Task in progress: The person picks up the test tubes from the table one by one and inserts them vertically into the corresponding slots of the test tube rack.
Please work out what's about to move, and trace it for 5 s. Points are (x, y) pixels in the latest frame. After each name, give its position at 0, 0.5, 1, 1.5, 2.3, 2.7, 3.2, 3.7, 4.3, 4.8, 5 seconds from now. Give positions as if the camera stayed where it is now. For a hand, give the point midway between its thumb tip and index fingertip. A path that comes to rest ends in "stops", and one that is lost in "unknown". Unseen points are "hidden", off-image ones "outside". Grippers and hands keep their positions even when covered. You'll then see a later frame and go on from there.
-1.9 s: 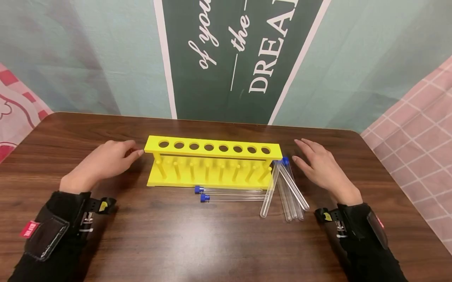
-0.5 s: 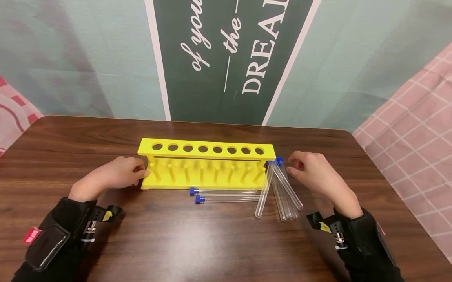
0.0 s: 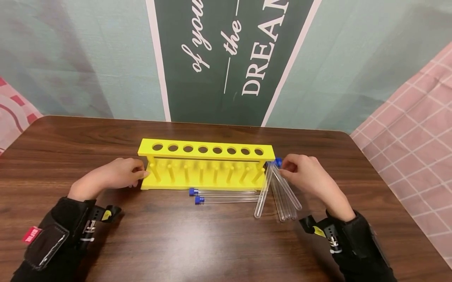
clear test tube with blue cap: (264, 190) (264, 190) (264, 189) (264, 189) (267, 190) (271, 188) (276, 184) (268, 184) (259, 186) (248, 184) (244, 184)
right hand: (287, 172) (279, 177) (275, 183) (271, 186) (274, 186) (277, 184) (281, 179) (272, 183) (262, 182) (250, 179) (246, 178)

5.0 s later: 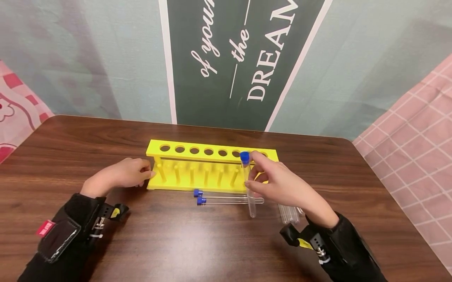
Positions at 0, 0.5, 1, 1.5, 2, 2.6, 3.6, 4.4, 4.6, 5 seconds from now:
clear test tube with blue cap: (249, 186) (244, 186) (242, 181) (236, 175) (229, 171) (218, 166) (212, 152) (188, 146) (183, 144) (177, 140)
right hand: (251, 180) (248, 181) (244, 177) (238, 170) (230, 166) (220, 162) (212, 148) (187, 140) (182, 138) (174, 134)

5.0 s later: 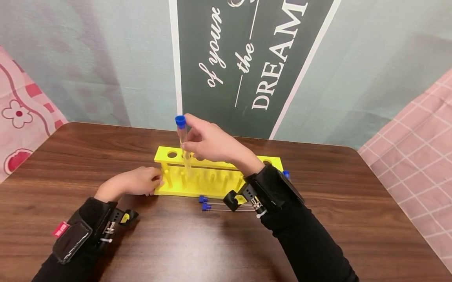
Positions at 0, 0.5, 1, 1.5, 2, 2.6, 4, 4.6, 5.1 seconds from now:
clear test tube with blue cap: (185, 146) (177, 138) (172, 129) (171, 126) (171, 133) (173, 148) stops
right hand: (183, 140) (174, 132) (169, 121) (168, 119) (168, 125) (172, 140) (181, 150) (200, 156) (225, 165)

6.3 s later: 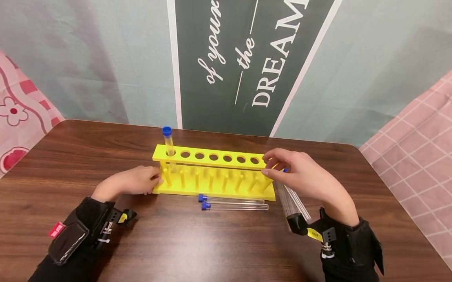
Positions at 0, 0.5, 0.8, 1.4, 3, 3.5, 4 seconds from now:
right hand: (268, 168) (254, 179) (241, 190) (223, 206) (223, 207) (222, 208) (220, 211)

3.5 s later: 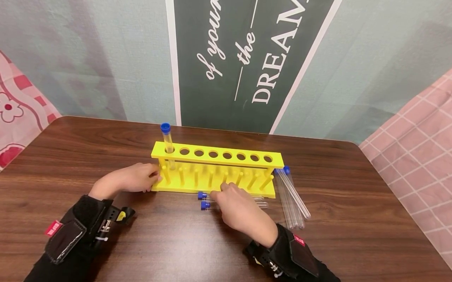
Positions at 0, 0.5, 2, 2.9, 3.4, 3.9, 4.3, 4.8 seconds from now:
clear test tube with blue cap: (234, 205) (235, 208) (238, 210) (233, 209) (233, 204) (237, 201) (241, 197) (240, 193)
right hand: (222, 206) (219, 209) (219, 209) (225, 208) (225, 205) (234, 199) (241, 194) (243, 192)

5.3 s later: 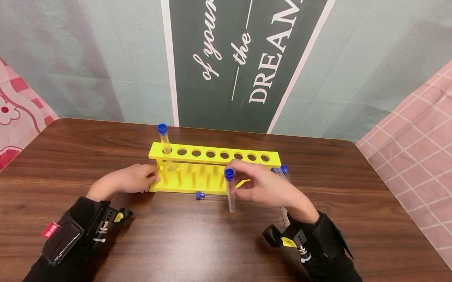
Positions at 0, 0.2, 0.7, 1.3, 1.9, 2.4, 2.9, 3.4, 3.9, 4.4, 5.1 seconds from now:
clear test tube with blue cap: (231, 191) (230, 191) (230, 191) (229, 190) (225, 187) (212, 175) (202, 166) (200, 161) (196, 156) (192, 149) (183, 131)
right hand: (234, 190) (233, 190) (231, 190) (229, 190) (226, 185) (212, 171) (201, 161) (199, 155) (196, 149) (191, 140) (181, 120)

